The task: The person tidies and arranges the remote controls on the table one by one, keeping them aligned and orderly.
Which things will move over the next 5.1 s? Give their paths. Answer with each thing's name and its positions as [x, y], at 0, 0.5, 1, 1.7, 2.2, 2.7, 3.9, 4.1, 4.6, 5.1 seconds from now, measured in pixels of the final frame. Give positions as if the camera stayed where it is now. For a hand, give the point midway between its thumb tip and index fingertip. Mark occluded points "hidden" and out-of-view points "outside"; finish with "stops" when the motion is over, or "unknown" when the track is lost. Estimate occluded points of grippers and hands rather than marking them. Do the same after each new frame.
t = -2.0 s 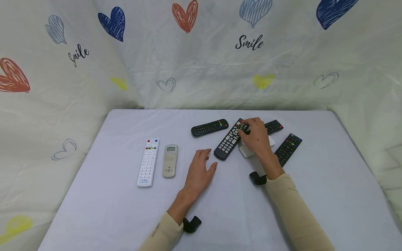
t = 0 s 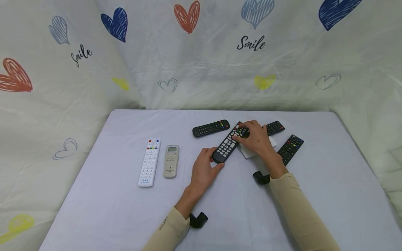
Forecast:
long black remote with white buttons: [230, 142] [229, 141] [226, 142] [224, 143] [222, 145] [220, 147] [216, 149] [214, 150] [212, 150] [210, 151]
left hand: [226, 156] [224, 156] [223, 159] [221, 162] [220, 163] [218, 165] [215, 168] [214, 168] [212, 169] [211, 170]
right hand: [243, 131] [242, 126] [244, 124] [237, 127] [234, 129] [231, 130] [224, 132] [223, 133] [221, 133] [218, 134]

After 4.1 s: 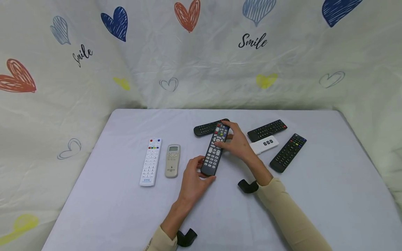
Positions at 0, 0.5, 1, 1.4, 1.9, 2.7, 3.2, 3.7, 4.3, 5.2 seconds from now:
long black remote with white buttons: [215, 149] [213, 149] [211, 151] [209, 152] [206, 154] [203, 157] [200, 158] [197, 159] [196, 161] [195, 162]
left hand: [215, 168] [214, 168] [212, 169] [212, 170] [210, 172] [206, 175] [205, 176] [202, 177] [201, 180] [199, 180]
right hand: [224, 132] [223, 132] [219, 133] [216, 135] [213, 136] [208, 138] [206, 140] [202, 141] [200, 143] [198, 144]

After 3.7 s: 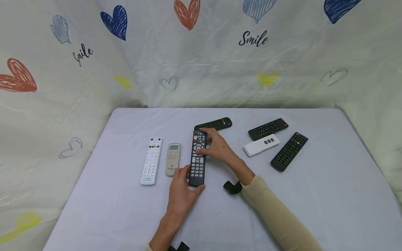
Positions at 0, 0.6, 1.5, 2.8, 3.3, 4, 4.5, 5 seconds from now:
left hand: [202, 176] [201, 179] [200, 179] [199, 180] [199, 180] [200, 179] [206, 171] [212, 162]
right hand: [203, 140] [200, 142] [199, 143] [198, 144] [199, 143] [205, 140] [212, 136] [222, 130]

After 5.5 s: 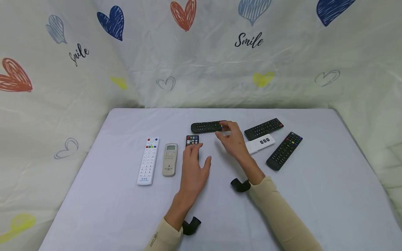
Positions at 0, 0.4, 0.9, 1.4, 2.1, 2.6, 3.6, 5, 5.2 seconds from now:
short rounded black remote: [210, 127] [210, 127] [210, 127] [211, 127] [211, 126] [211, 127] [213, 126] [224, 128] [224, 129]
left hand: [212, 151] [210, 144] [210, 138] [209, 131] [207, 127] [204, 125] [204, 126] [218, 137] [220, 139]
right hand: [223, 128] [226, 126] [226, 126] [226, 126] [227, 126] [228, 126] [230, 124] [239, 118] [239, 118]

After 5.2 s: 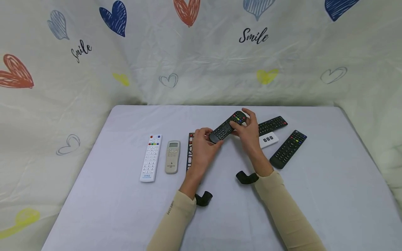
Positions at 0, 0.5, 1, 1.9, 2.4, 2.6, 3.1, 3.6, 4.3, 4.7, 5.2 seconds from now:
short rounded black remote: [227, 127] [227, 129] [227, 131] [227, 136] [226, 138] [226, 139] [224, 142] [222, 145] [219, 147] [219, 149] [218, 153]
left hand: [223, 137] [226, 138] [228, 140] [230, 146] [229, 149] [229, 150] [228, 154] [226, 157] [224, 160] [223, 162] [223, 166]
right hand: [242, 115] [242, 116] [240, 117] [237, 120] [235, 123] [233, 123] [231, 125] [229, 128] [227, 130] [225, 133] [224, 137]

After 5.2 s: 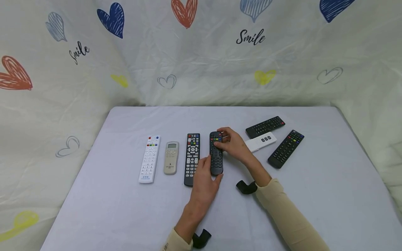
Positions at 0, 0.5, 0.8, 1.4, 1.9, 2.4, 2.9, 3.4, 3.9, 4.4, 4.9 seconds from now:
left hand: [222, 166] [221, 167] [220, 168] [220, 167] [220, 167] [221, 167] [223, 164] [232, 163] [238, 162] [240, 161] [245, 159]
right hand: [222, 137] [220, 138] [220, 139] [220, 140] [220, 140] [222, 141] [226, 138] [235, 134] [243, 132] [255, 132] [263, 132]

